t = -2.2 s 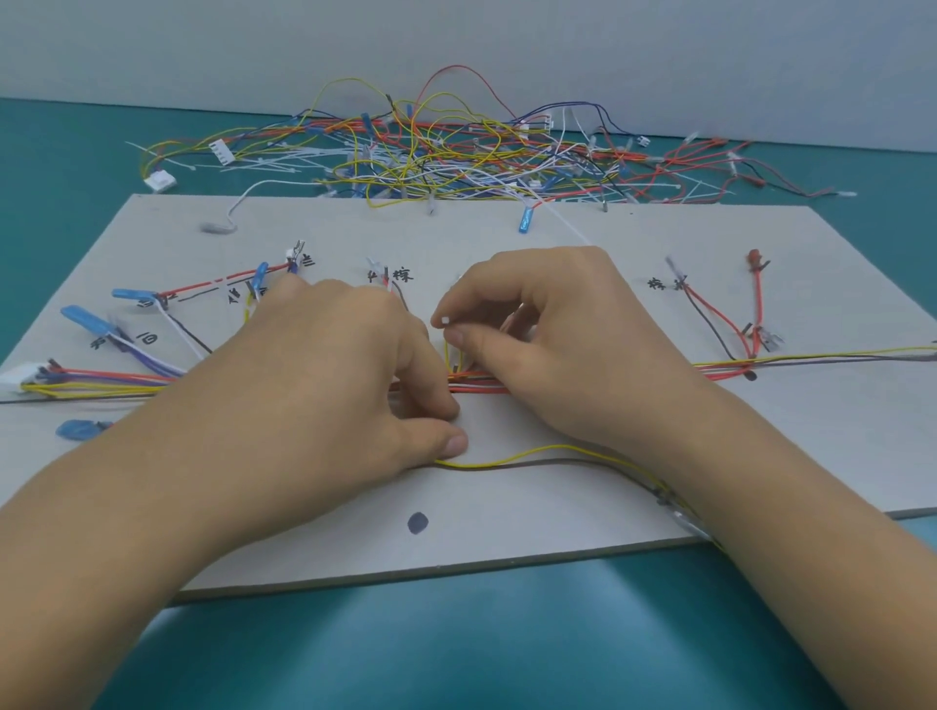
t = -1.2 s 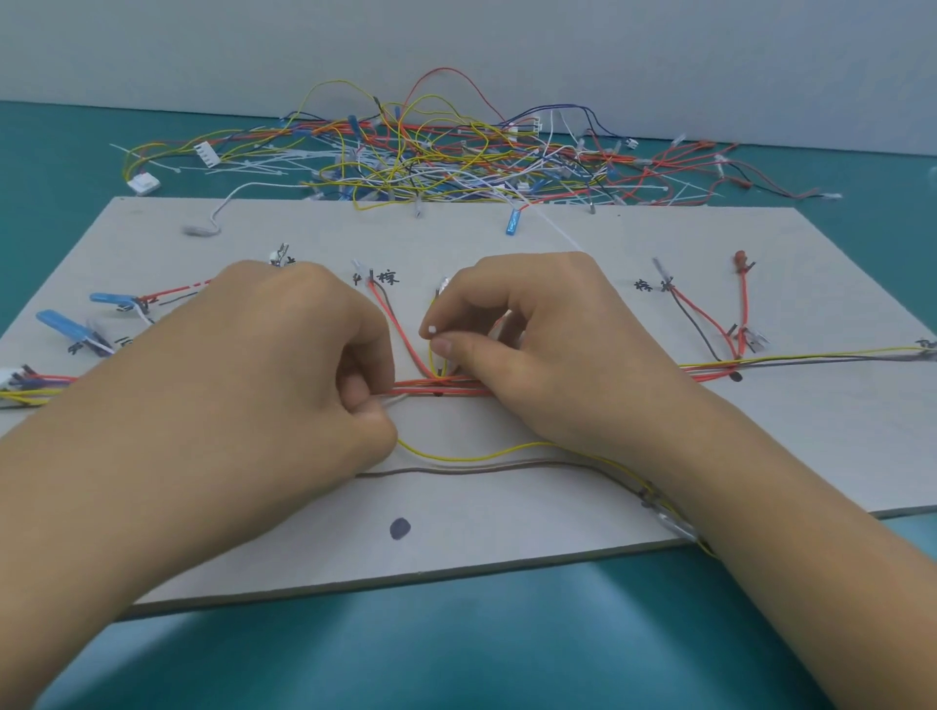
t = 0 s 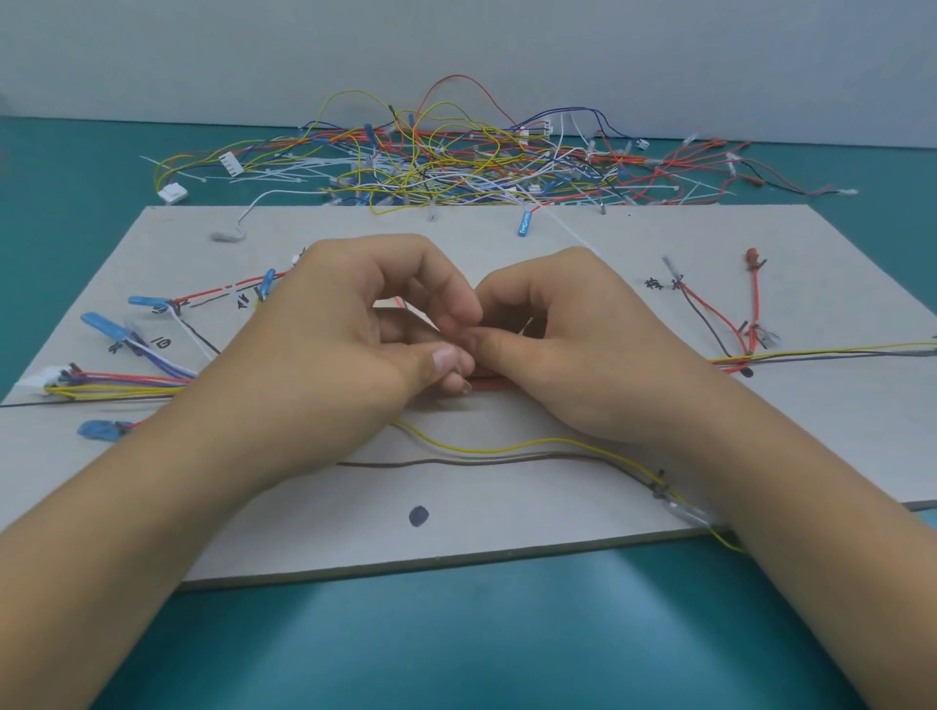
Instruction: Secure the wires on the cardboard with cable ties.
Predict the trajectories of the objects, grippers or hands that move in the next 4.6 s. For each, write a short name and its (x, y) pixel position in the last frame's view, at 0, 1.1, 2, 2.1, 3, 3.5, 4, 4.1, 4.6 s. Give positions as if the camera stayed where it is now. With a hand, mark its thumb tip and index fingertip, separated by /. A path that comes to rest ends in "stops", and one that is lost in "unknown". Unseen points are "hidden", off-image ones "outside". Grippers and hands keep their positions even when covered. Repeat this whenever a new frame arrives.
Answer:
white cable tie: (439, 337) (459, 371) (451, 345) (458, 351) (454, 344) (456, 346) (447, 333) (442, 329) (457, 339)
left hand: (452, 363)/(472, 332) (477, 454)/(466, 455) (445, 344)/(454, 344) (453, 341)/(454, 345) (441, 358)/(448, 352) (441, 356)/(452, 355) (441, 351)/(451, 337) (445, 350)/(455, 336) (450, 343)/(449, 347)

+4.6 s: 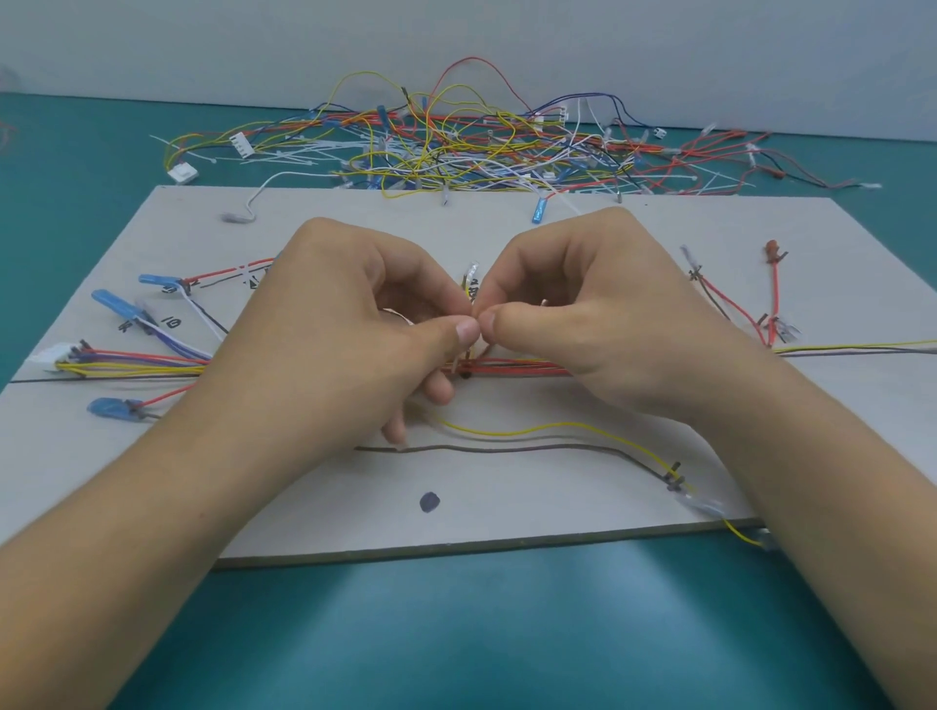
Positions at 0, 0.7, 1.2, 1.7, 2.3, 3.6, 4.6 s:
white cable tie: (471, 325) (466, 324) (469, 319) (482, 305) (472, 316) (378, 315) (368, 316)
labeled cardboard sheet: (490, 344) (490, 344) (490, 344) (490, 344) (490, 344) (417, 345) (416, 345)
multicolored wire harness: (467, 366) (467, 366) (467, 366) (467, 366) (467, 366) (394, 365) (389, 367)
left hand: (464, 329)/(463, 332) (467, 333)/(465, 338) (478, 346)/(471, 348) (478, 348)/(467, 352) (497, 350)/(483, 354) (384, 353)/(382, 341) (377, 369)/(390, 330)
right hand: (490, 328)/(484, 335) (491, 305)/(479, 317) (485, 279)/(478, 292) (508, 251)/(501, 263) (581, 298)/(592, 315) (551, 368)/(558, 364) (539, 366)/(543, 361)

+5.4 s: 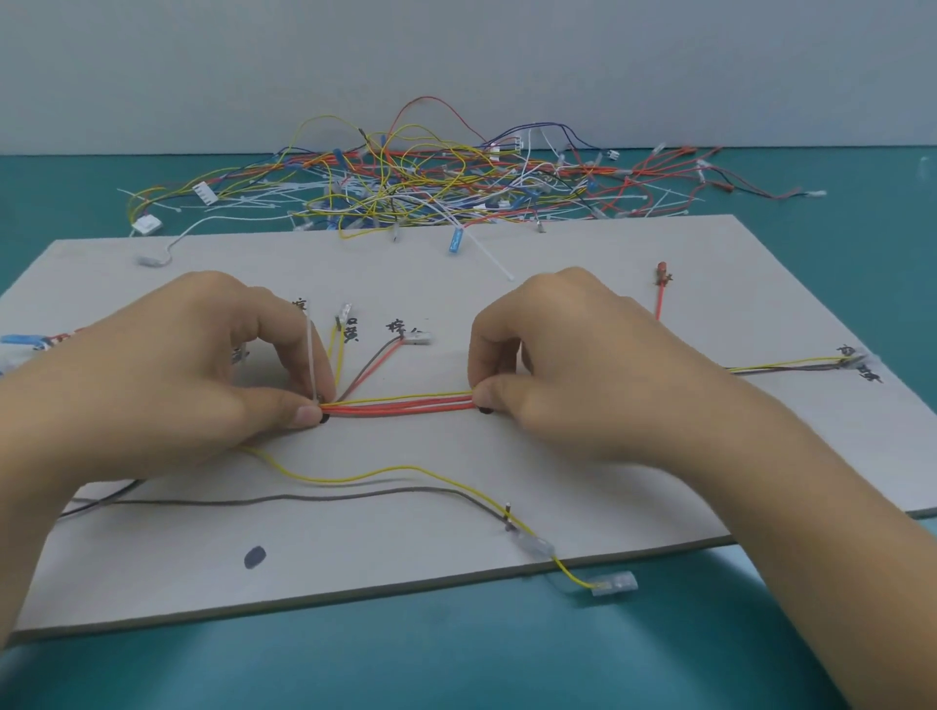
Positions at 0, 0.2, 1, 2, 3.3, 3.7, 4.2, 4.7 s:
white cable tie: (485, 252) (485, 252) (485, 252) (484, 225) (459, 338) (467, 336) (493, 312) (469, 370)
left hand: (319, 417)/(334, 379) (319, 419)/(335, 378) (435, 408)/(426, 420) (396, 303)/(387, 258) (455, 369)/(457, 377) (460, 367)/(463, 385) (466, 394)/(463, 403) (470, 402)/(464, 385)
right hand: (481, 382)/(490, 385) (538, 328)/(530, 337) (512, 326)/(481, 335) (493, 236)/(495, 242) (494, 325)/(474, 296) (486, 316)/(460, 289) (510, 246)/(498, 226) (464, 333)/(433, 329)

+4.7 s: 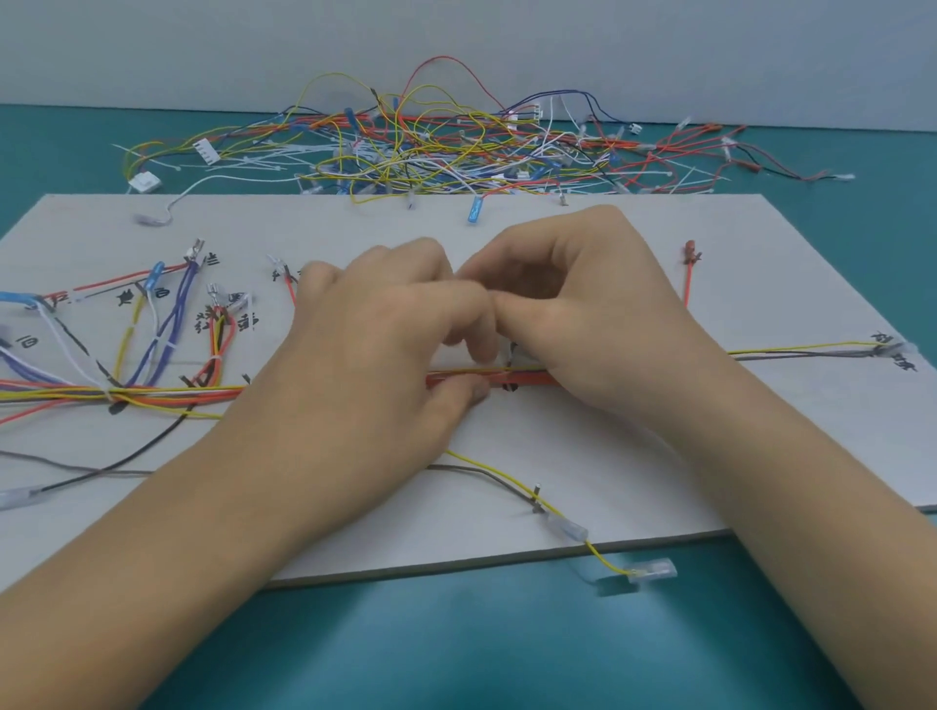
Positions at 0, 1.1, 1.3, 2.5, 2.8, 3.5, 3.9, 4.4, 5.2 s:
white cable tie: (493, 344) hidden hidden (504, 349) (504, 352) (507, 351) (505, 346) (498, 335) (511, 329)
left hand: (494, 378)/(491, 360) (532, 401)/(521, 406) (531, 341)/(522, 351) (480, 337)/(499, 332) (478, 348)/(487, 348) (493, 352)/(491, 351) (493, 353)/(490, 350) (494, 346)/(484, 327) (509, 343)/(505, 359)
right hand: (488, 305)/(457, 300) (500, 304)/(478, 296) (516, 327)/(487, 320) (528, 359)/(516, 342) (535, 352)/(520, 342) (525, 345)/(513, 332) (521, 344)/(510, 331) (518, 350)/(502, 330) (525, 312)/(515, 280)

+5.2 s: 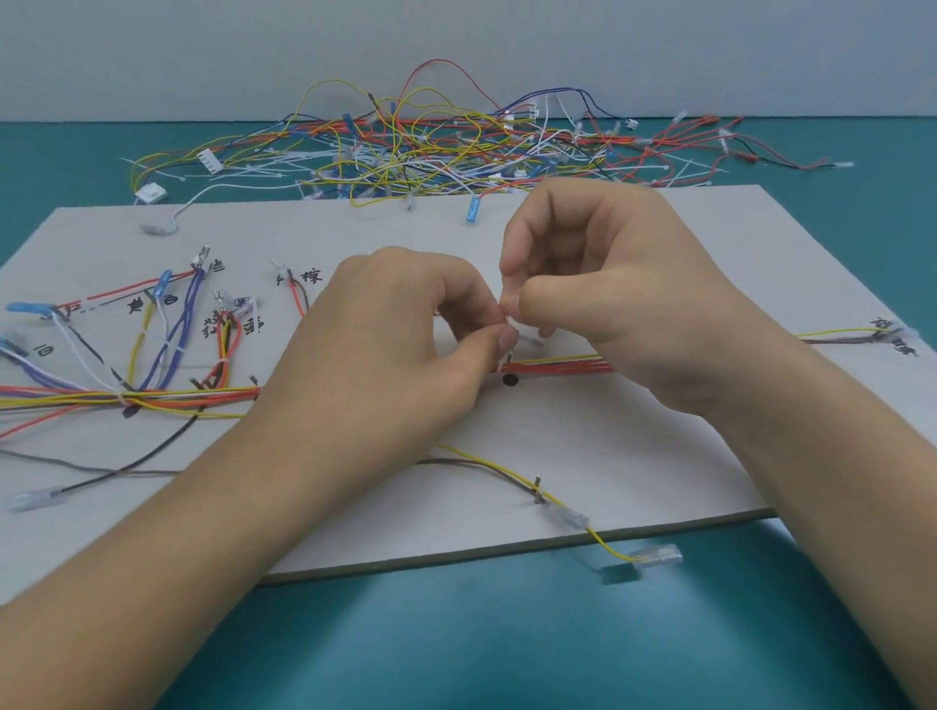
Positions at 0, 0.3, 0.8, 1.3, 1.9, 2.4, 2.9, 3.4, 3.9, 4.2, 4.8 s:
white cable tie: (508, 325) (500, 318) (500, 303) (500, 307) (508, 319) (520, 307) (396, 331) (368, 332) (388, 319) stops
labeled cardboard sheet: (376, 357) (376, 357) (376, 357) (376, 357) (376, 357) (376, 357) (270, 360) (251, 359) (264, 356) (257, 364) (257, 364)
multicolored wire harness: (338, 385) (338, 385) (338, 385) (338, 385) (338, 385) (338, 385) (223, 389) (204, 386) (220, 384) (212, 393) (212, 393)
left hand: (506, 338)/(502, 354) (509, 343)/(501, 364) (510, 344)/(496, 368) (514, 357)/(506, 372) (515, 354)/(501, 362) (503, 356)/(497, 369) (400, 373)/(385, 377) (398, 394)/(394, 378) (423, 375)/(420, 363) (428, 377)/(420, 366) (425, 382)/(418, 371)
right hand: (521, 308)/(510, 277) (511, 285)/(489, 244) (514, 259)/(509, 226) (513, 257)/(511, 241) (642, 315)/(639, 309) (664, 340)/(671, 354) (556, 362)/(551, 356) (552, 373)/(553, 388) (573, 361)/(574, 371) (579, 182)/(569, 186) (582, 184)/(573, 192)

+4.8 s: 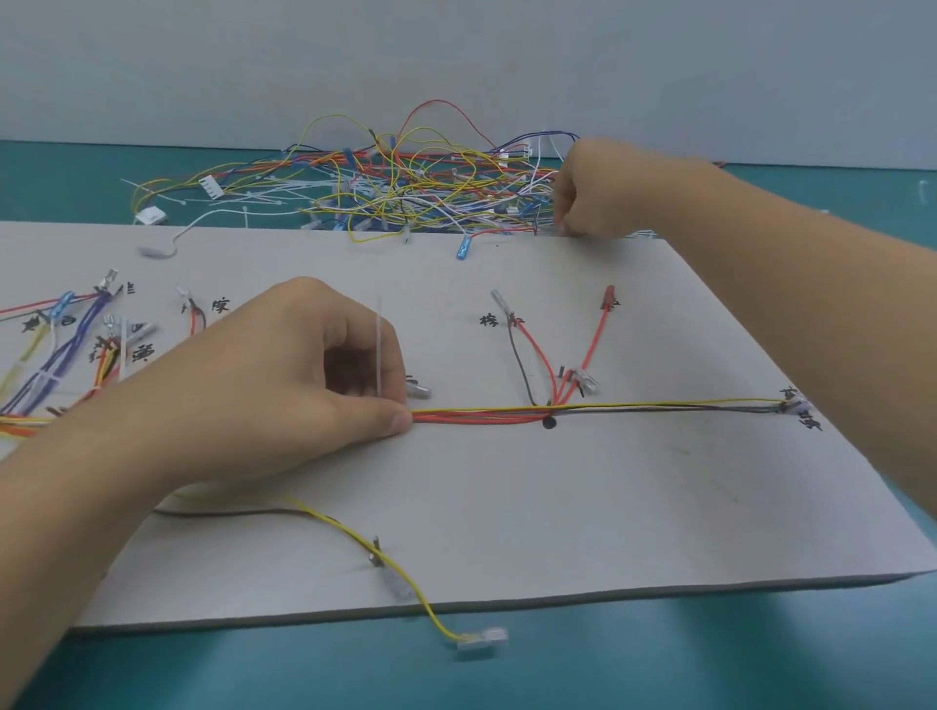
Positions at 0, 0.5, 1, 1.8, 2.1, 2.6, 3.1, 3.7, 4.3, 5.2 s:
white cable tie: hidden hidden (574, 232) (574, 233) (537, 188) (442, 334) (471, 403) (481, 407) (485, 413) (541, 353)
left hand: (412, 415)/(406, 403) (412, 419)/(405, 405) (419, 420)/(404, 408) (411, 418)/(401, 409) (426, 314)/(423, 306) (440, 303)/(443, 312) (489, 377)/(497, 404) (494, 379)/(503, 414) (492, 393)/(507, 418) (501, 390)/(491, 396)
right hand: (572, 222)/(564, 229) (593, 225)/(582, 230) (608, 203)/(593, 211) (596, 206)/(584, 210) (553, 230)/(551, 231) (449, 371)/(453, 367) (495, 346)/(482, 333) (494, 348)/(490, 334) (511, 357)/(514, 352) (548, 305)/(563, 304)

